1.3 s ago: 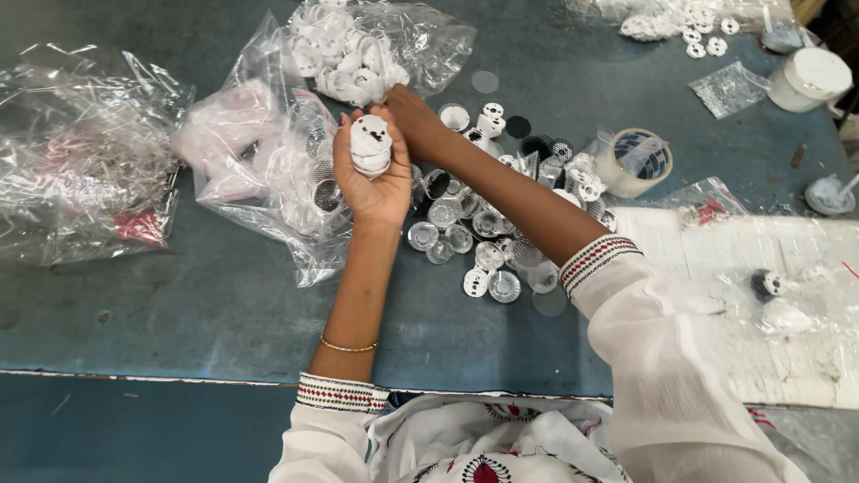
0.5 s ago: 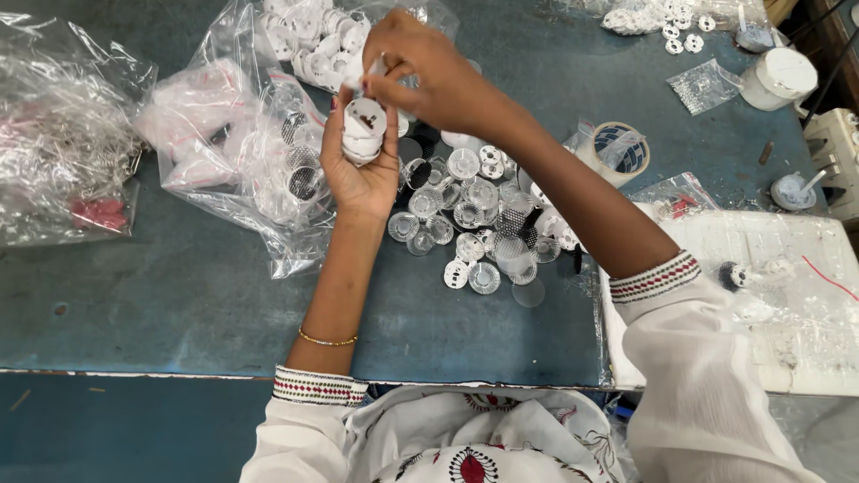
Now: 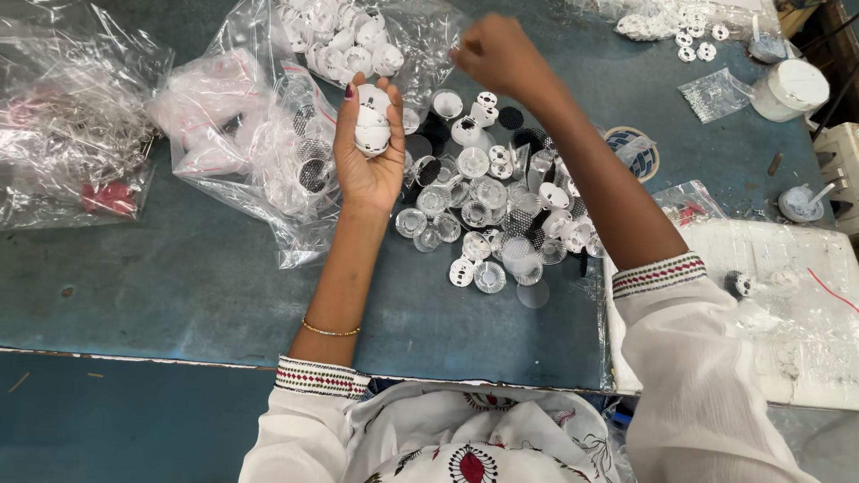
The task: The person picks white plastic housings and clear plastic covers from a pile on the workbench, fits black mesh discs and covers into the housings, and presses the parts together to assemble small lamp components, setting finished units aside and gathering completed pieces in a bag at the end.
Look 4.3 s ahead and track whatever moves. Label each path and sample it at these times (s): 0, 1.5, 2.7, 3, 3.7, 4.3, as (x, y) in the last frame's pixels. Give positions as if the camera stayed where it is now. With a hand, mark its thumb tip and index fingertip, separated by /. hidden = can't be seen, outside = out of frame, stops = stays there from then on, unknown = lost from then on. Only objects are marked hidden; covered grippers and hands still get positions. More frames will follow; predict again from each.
stack of white plastic housings: (372, 121) (396, 130) (405, 127) (413, 131) (411, 129) (389, 118)
white plastic housing: (466, 130) (456, 135) (452, 136) (464, 111) (421, 100) hidden
left hand: (349, 96)/(360, 75) (383, 101)/(388, 86) (390, 98)/(404, 72) (403, 103)/(419, 76) (395, 101)/(407, 77) (367, 95)/(378, 71)
right hand: (445, 57)/(459, 64) (449, 148)/(458, 116) (447, 151)/(460, 127) (450, 119)/(459, 100) (432, 115)/(425, 110) (431, 111)/(432, 88)

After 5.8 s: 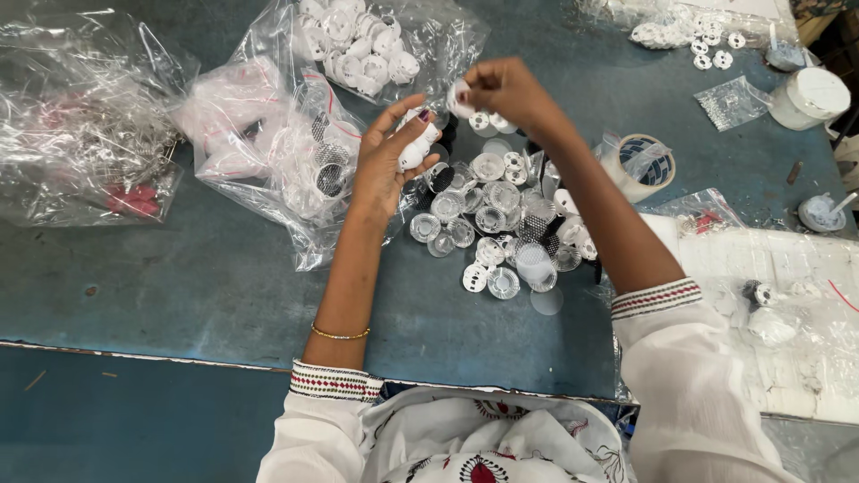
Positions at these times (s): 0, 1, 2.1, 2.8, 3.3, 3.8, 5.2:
stack of white plastic housings: (417, 138) (390, 115) (473, 172) (433, 134) (416, 125) (457, 161) (457, 162)
left hand: (421, 118)/(421, 97) (369, 94)/(376, 62) (479, 151)/(498, 129) (413, 111)/(433, 87) (398, 99)/(415, 79) (464, 133)/(474, 110) (452, 128)/(479, 129)
right hand: (463, 103)/(462, 100) (450, 107)/(426, 83) (510, 176)/(502, 165) (472, 235)/(474, 222) (435, 190)/(442, 159) (505, 131)/(507, 92) (544, 148)/(536, 122)

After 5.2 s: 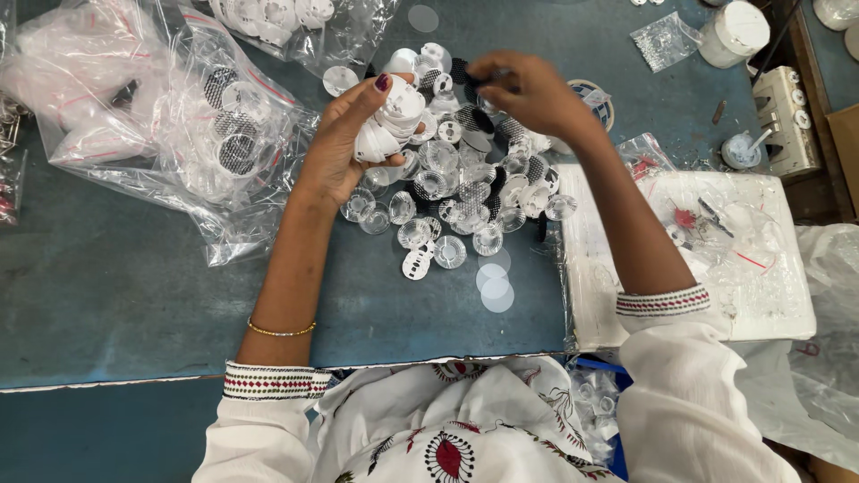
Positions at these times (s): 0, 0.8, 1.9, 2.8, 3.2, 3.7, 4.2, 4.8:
stack of white plastic housings: (389, 121) (388, 119) (425, 136) (440, 55) (446, 19) hidden hidden hidden
clear plastic bag of white housings: (302, 24) (302, 24) (302, 24) (302, 24) (302, 24) outside (322, 31) (322, 31)
white plastic housing: hidden (531, 253) (473, 92) hidden hidden hidden hidden hidden
left hand: (378, 82)/(411, 81) (376, 84)/(407, 82) (411, 100)/(441, 100) outside outside outside (395, 97)/(398, 73) (362, 68)/(346, 21)
right hand: (483, 98)/(473, 69) (515, 134)/(516, 120) (470, 126)/(465, 101) outside outside outside outside (448, 64)/(434, 57)

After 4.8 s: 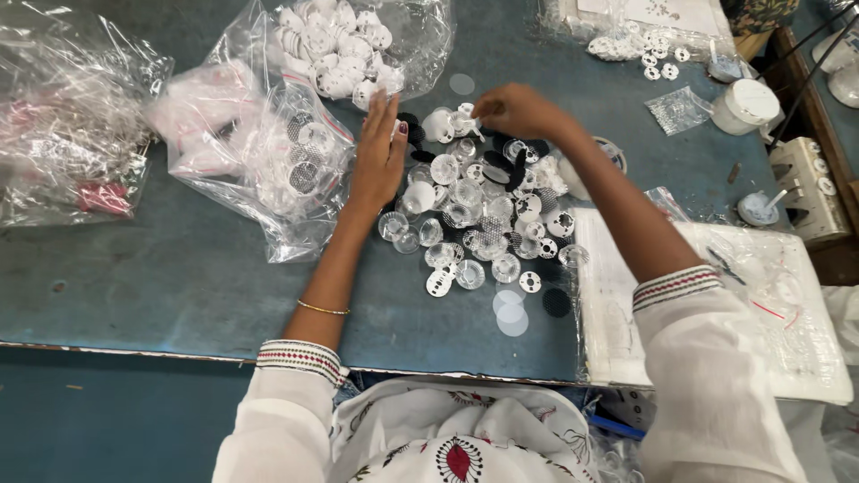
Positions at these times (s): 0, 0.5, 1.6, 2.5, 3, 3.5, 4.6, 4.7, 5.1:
white plastic housing: hidden hidden hidden (551, 238) (572, 214) (588, 139) hidden hidden hidden
left hand: (409, 121)/(399, 85) (443, 182)/(445, 160) (484, 267)/(492, 228) (474, 237)/(487, 192) (447, 164)/(447, 148) (421, 150)/(420, 130) (372, 132)/(346, 70) (372, 130)/(349, 71) (410, 154)/(407, 131)
right hand: (482, 122)/(470, 116) (497, 186)/(486, 167) (551, 208)/(551, 193) (549, 245)/(547, 227) (553, 230)/(567, 203) (589, 136)/(585, 124) unknown

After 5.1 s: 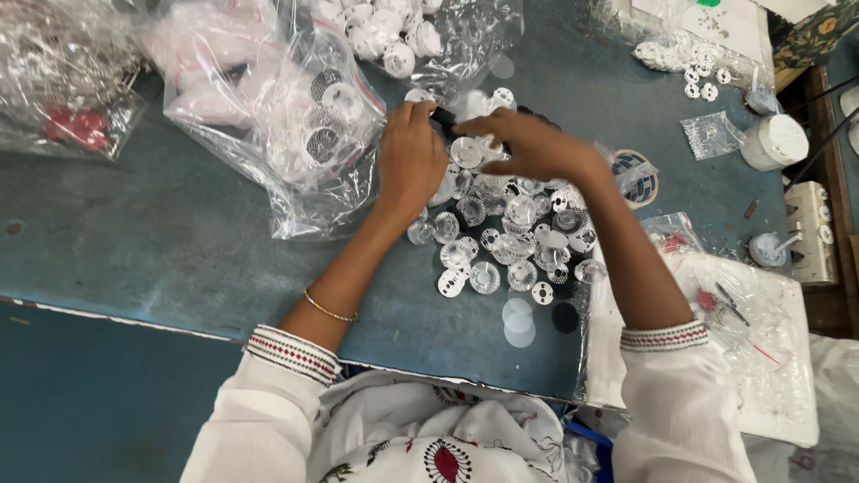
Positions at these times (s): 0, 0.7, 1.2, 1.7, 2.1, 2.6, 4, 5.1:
white plastic housing: hidden (514, 169) (523, 180) (528, 168) (523, 167) (516, 174) (534, 266) (532, 236)
left hand: (431, 132)/(432, 106) (508, 180)/(514, 155) (510, 187)/(518, 163) (508, 169)/(507, 156) (506, 170)/(511, 159) (506, 177)/(511, 162) (525, 197)/(531, 191) (512, 239)/(524, 230)
right hand: (481, 174)/(455, 130) (509, 196)/(521, 149) (524, 203)/(534, 159) (524, 192)/(539, 149) (516, 192)/(532, 156) (515, 196)/(526, 154) (527, 274)/(542, 252) (540, 237)/(537, 217)

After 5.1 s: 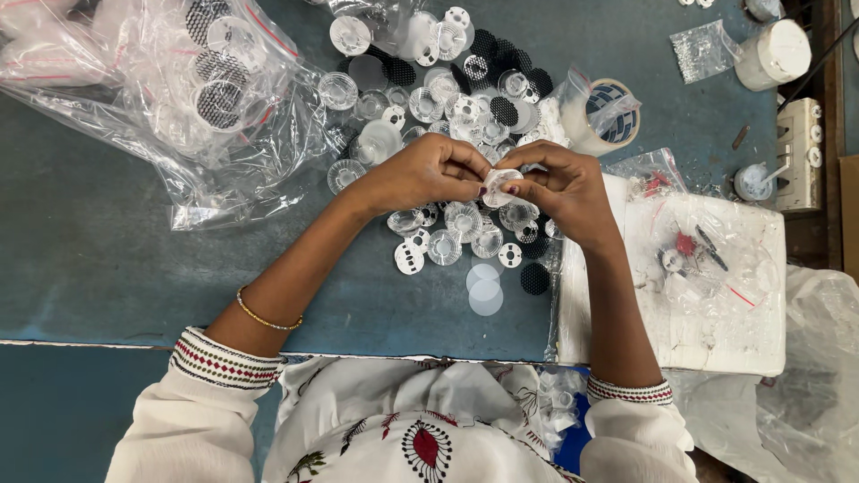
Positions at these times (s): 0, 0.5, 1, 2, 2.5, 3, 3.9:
white plastic housing: (501, 188) (498, 193) (506, 179) (498, 158) (490, 148) (490, 151) (483, 133)
clear plastic cover: (503, 186) (500, 192) (507, 177) (499, 157) (491, 146) (493, 151) (513, 143)
left hand: (478, 193)/(492, 180) (480, 201)/(491, 188) (487, 186)/(499, 176) (483, 171)/(493, 151) (476, 162)/(481, 149) (479, 171)/(479, 151) (469, 154)/(470, 140)
right hand: (509, 189)/(505, 165) (508, 194)/(502, 171) (514, 179)/(509, 159) (503, 158)/(529, 132) (485, 169)/(499, 117) (484, 175)/(503, 119) (506, 163)/(517, 119)

